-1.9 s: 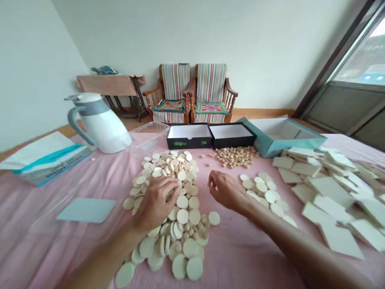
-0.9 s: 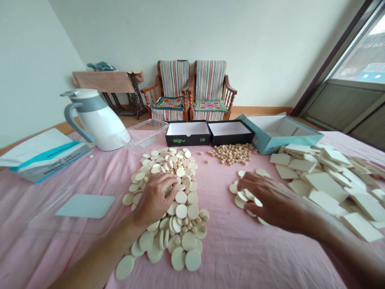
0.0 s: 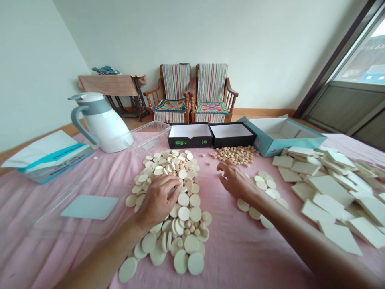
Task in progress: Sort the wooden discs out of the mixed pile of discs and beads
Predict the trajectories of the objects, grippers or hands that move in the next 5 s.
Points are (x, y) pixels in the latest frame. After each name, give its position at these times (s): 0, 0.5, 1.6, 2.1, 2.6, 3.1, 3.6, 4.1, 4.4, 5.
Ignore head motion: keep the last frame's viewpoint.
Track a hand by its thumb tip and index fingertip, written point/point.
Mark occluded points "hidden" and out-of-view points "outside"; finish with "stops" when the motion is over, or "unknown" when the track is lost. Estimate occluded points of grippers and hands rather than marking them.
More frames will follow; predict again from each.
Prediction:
round wooden disc: (206, 218) (204, 217) (209, 211) (226, 213) (244, 216) (244, 216) hidden hidden hidden hidden
round wooden disc: (196, 214) (196, 214) (196, 214) (196, 214) (196, 214) (196, 214) (196, 214) (196, 211) (240, 207) hidden
small wooden bead: hidden hidden hidden hidden (200, 227) (200, 227) (214, 180) (212, 177) stops
right hand: (224, 175)/(218, 172) (210, 217)/(205, 216) (216, 217)/(209, 209) (216, 223)/(214, 215) (221, 192)/(218, 193) (204, 230)/(202, 225) (217, 188)/(215, 185) (203, 218)/(194, 213) (238, 212)/(229, 204) (204, 201)/(196, 197)

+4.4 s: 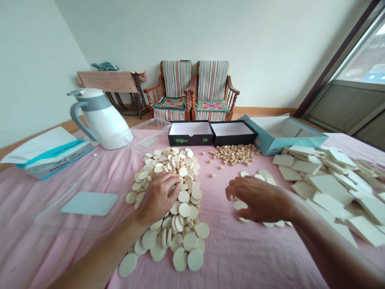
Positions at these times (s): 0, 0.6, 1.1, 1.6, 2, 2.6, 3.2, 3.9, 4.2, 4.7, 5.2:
round wooden disc: (197, 193) (200, 194) (235, 219) stops
round wooden disc: hidden hidden hidden hidden hidden (195, 166) (196, 165) (237, 188) hidden hidden hidden
right hand: (238, 210)/(229, 202) (204, 199)/(196, 195) (223, 184)/(215, 185) (231, 172)/(223, 173) (218, 166)/(207, 166) (204, 162)/(198, 159) (200, 169)/(196, 164) (238, 197)/(226, 194) (205, 182)/(195, 180) (217, 169)/(211, 165) (202, 189)/(199, 188)

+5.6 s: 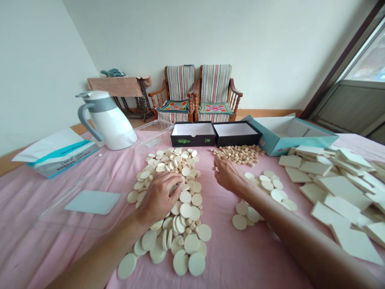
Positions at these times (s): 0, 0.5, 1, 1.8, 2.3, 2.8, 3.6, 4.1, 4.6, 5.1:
round wooden disc: hidden hidden hidden (192, 171) (194, 171) (230, 182) hidden hidden hidden hidden
right hand: (218, 172)/(215, 170) (203, 185)/(198, 184) (215, 174)/(210, 170) (236, 188)/(231, 185) (202, 178)/(196, 169) (234, 184)/(225, 182) (226, 161)/(219, 161) (206, 185)/(197, 184) (215, 179)/(209, 178) (206, 191)/(198, 190)

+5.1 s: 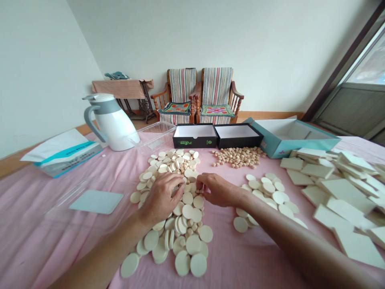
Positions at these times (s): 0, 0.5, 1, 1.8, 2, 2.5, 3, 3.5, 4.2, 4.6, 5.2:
small wooden bead: hidden hidden hidden hidden (198, 191) (218, 182) (236, 173) (236, 169) hidden hidden hidden
right hand: (208, 192)/(200, 191) (224, 168)/(217, 164) (204, 186)/(197, 186) (205, 189)/(199, 187) (203, 191)/(198, 188) (218, 173)/(211, 171) (209, 193)/(203, 195) (240, 169)/(238, 172) (226, 168)/(213, 166) (199, 196)/(195, 196) (225, 166)/(221, 163)

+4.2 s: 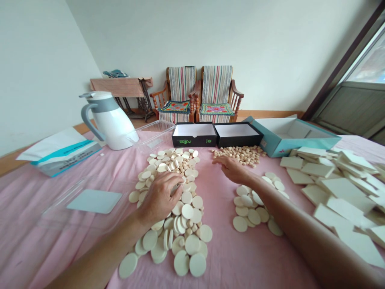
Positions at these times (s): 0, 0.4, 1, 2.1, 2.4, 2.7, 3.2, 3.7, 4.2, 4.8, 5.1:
small wooden bead: hidden hidden hidden hidden hidden hidden hidden hidden (215, 212) (216, 193) (220, 166)
right hand: (226, 167)/(212, 165) (198, 196)/(193, 195) (224, 165)/(220, 162) (228, 196)/(221, 196) (207, 202)/(199, 204) (213, 189)/(207, 188) (210, 187)/(202, 188) (203, 198)/(197, 196) (216, 180)/(211, 180) (223, 195)/(213, 197) (229, 168)/(221, 167)

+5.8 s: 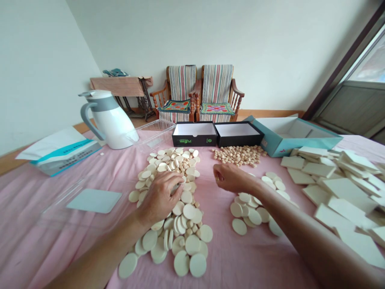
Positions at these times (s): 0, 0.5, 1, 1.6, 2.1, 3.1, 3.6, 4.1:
mixed pile of wooden discs and beads: (173, 210) (173, 210) (173, 210) (173, 210) (173, 210) (163, 207) (169, 202) (169, 196)
left hand: (181, 186)/(186, 183) (182, 185)/(186, 184) (182, 185)/(186, 184) (184, 186)/(187, 185) (183, 184)/(187, 183) (166, 183)/(176, 175) (159, 267)/(175, 224) (165, 235)/(180, 216)
right hand: (222, 178)/(218, 180) (209, 197)/(201, 199) (212, 191)/(209, 191) (200, 183)/(192, 176) (201, 185)/(199, 183) (180, 264)/(162, 220) (187, 193)/(182, 172) (186, 243)/(177, 200)

